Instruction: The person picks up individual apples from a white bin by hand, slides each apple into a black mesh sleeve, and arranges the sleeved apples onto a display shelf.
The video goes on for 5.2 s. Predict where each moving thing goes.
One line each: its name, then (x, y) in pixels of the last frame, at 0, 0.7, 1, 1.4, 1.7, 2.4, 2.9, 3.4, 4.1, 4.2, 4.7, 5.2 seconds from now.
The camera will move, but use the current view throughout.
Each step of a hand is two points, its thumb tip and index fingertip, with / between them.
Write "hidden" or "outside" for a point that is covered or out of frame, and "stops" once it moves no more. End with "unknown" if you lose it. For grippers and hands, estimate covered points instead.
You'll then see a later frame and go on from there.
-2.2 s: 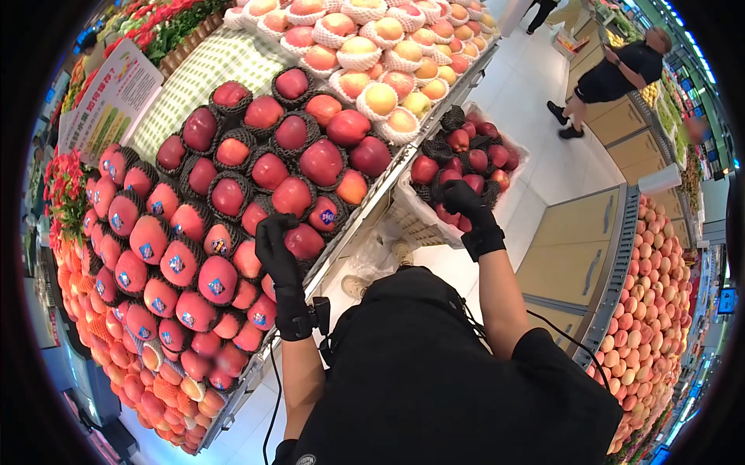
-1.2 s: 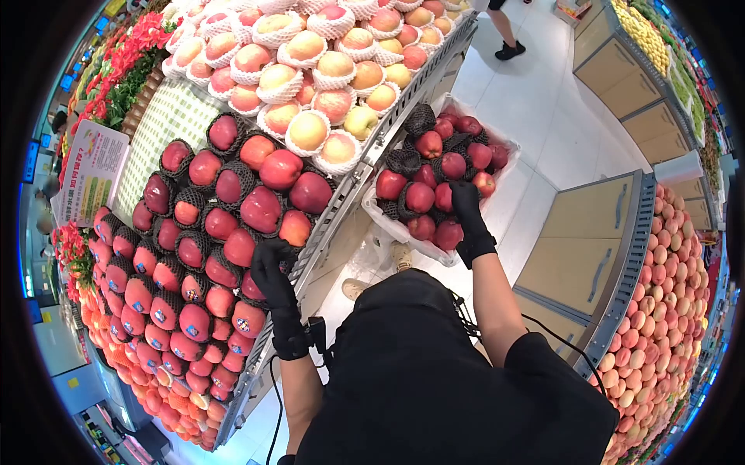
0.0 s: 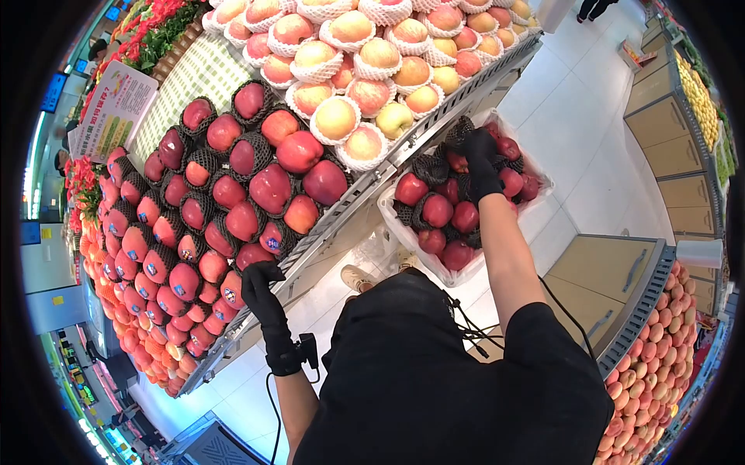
black mesh sleeve: (461, 131) (412, 143) (364, 181) (338, 201) (336, 205) (340, 210) (338, 202) (347, 203) (344, 211) (337, 215) (314, 227) (305, 229)
left hand: (250, 268)/(269, 267) (329, 217)/(328, 201) (343, 204)/(339, 184) (331, 215)/(316, 198) (330, 216)/(313, 202) (318, 230)/(322, 190) (319, 225)/(319, 195) (330, 223)/(326, 202) (329, 233)/(327, 210) (319, 236)/(315, 215) (301, 248)/(293, 233) (296, 254)/(286, 237)
right hand: (464, 138)/(472, 136) (429, 152)/(435, 152) (380, 186)/(392, 181) (371, 179)/(370, 180) (345, 197)/(358, 178) (354, 195)/(348, 186) (369, 190)/(349, 175) (369, 192)/(356, 179) (456, 175)/(463, 174) (461, 174)/(475, 171) (454, 168)/(462, 140) (453, 163)/(462, 140)

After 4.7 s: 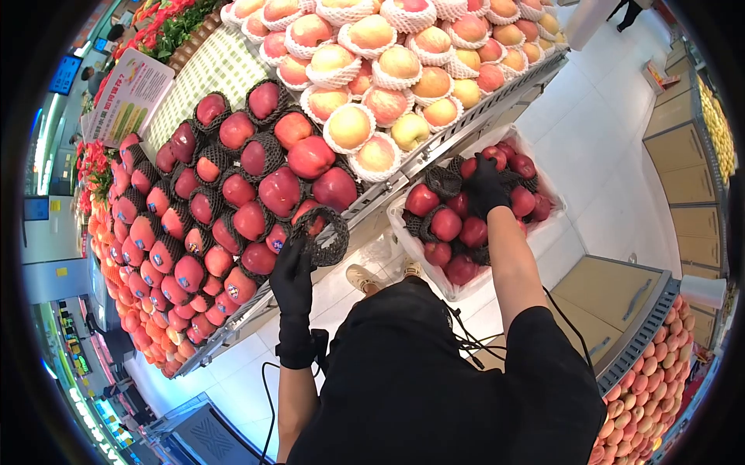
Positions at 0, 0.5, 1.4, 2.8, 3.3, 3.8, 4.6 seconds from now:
black mesh sleeve: (320, 236) (310, 238) (222, 214) (138, 237) (174, 218) (179, 216) (165, 211)
red apple: (470, 169) (472, 168) (315, 176) (175, 229) (212, 196) (177, 228) (179, 216)
left hand: (306, 256)/(298, 240) (300, 261)/(291, 243) (233, 244)/(232, 229) (166, 257)/(149, 238) (184, 234)/(183, 226) (190, 232)/(174, 218) (191, 237)/(165, 216)
right hand: (467, 183)/(478, 156) (466, 178)/(478, 155) (309, 203)/(332, 140) (181, 253)/(174, 200) (216, 212)/(216, 189) (178, 246)/(180, 211) (173, 243)/(177, 201)

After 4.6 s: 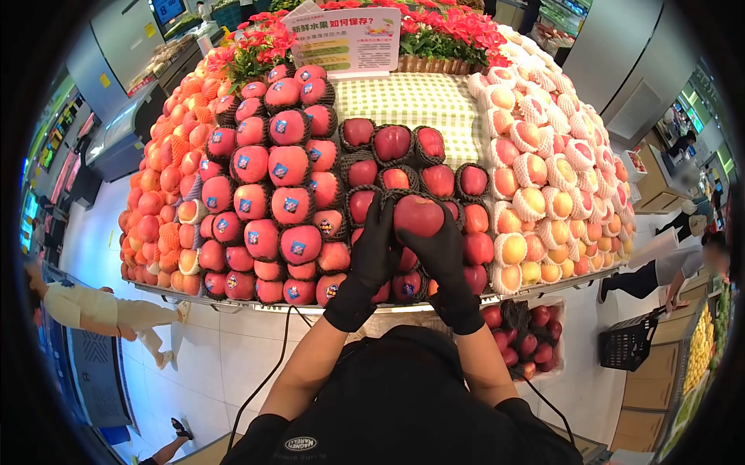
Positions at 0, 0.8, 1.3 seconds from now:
red apple: (418, 217) (423, 213) (399, 214)
right hand: (402, 233)/(422, 204) (404, 229)/(450, 187) (424, 217)/(432, 198)

